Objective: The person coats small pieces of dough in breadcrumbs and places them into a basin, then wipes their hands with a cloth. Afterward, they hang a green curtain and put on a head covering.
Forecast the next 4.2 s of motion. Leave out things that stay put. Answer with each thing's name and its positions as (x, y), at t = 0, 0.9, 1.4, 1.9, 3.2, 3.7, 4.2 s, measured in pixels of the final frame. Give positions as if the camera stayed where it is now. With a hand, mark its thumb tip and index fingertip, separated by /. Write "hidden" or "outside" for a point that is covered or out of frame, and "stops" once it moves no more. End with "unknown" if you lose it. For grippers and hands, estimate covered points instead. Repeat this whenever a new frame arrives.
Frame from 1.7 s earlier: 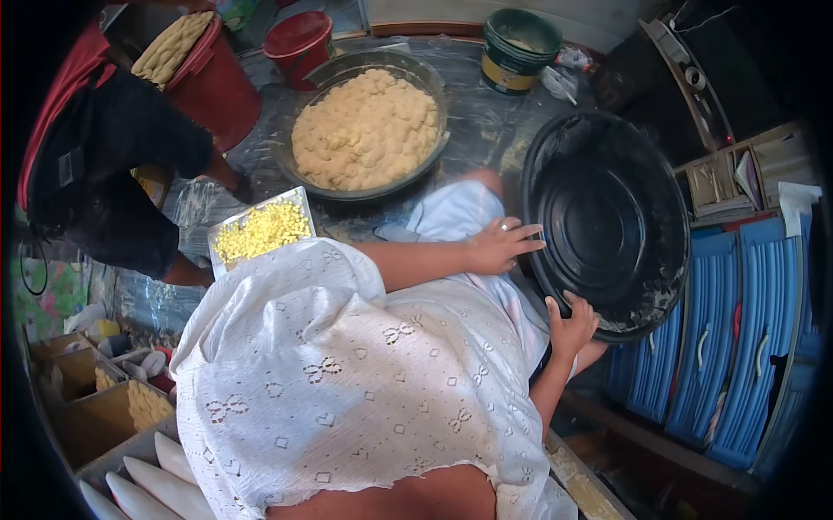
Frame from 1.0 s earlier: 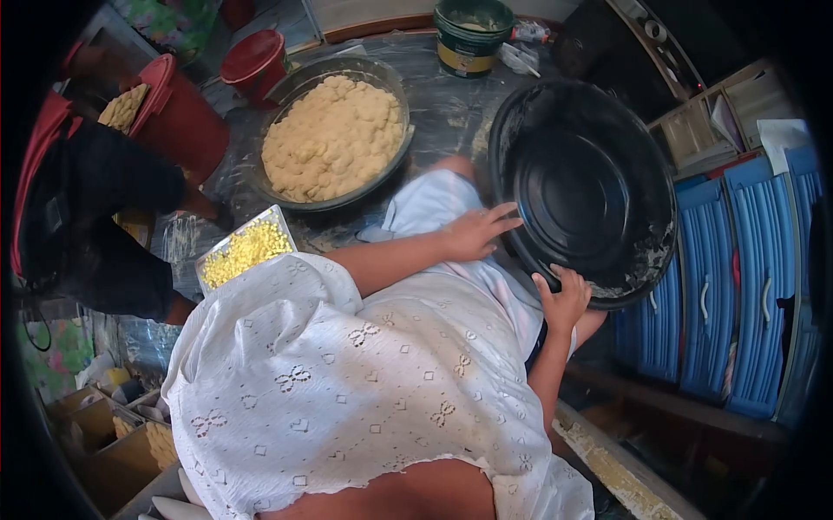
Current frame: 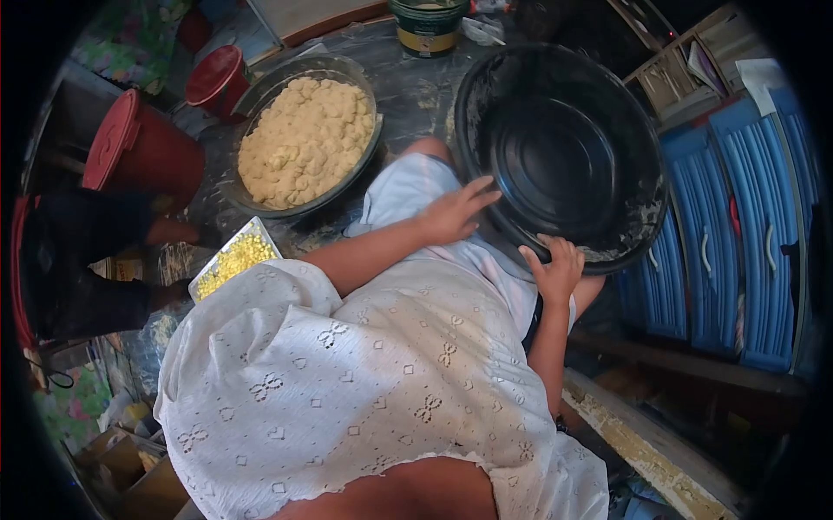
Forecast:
black plastic basin: (561, 157) (561, 158) (560, 158) (562, 158) (560, 156) (549, 141) (556, 138)
right hand: (523, 248)/(544, 239) (524, 250)/(544, 239) (524, 250)/(544, 240) (525, 250)/(543, 240) (524, 252)/(542, 240) (516, 196)/(521, 183) (506, 49)/(511, 42)

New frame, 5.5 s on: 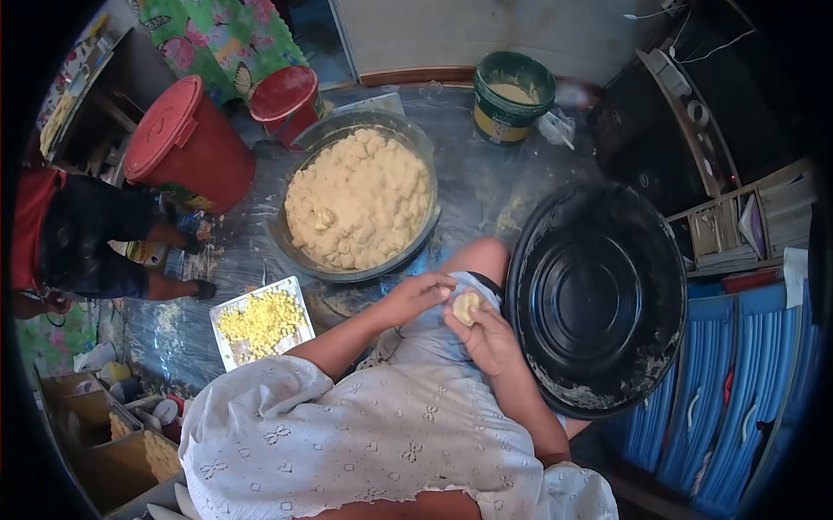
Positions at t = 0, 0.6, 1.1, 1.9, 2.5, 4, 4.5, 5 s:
left hand: (444, 296)/(451, 286) (452, 314)/(458, 307) (404, 306)/(411, 296) (390, 272)/(394, 265) (466, 322)/(468, 314) (516, 364)/(524, 354) stops

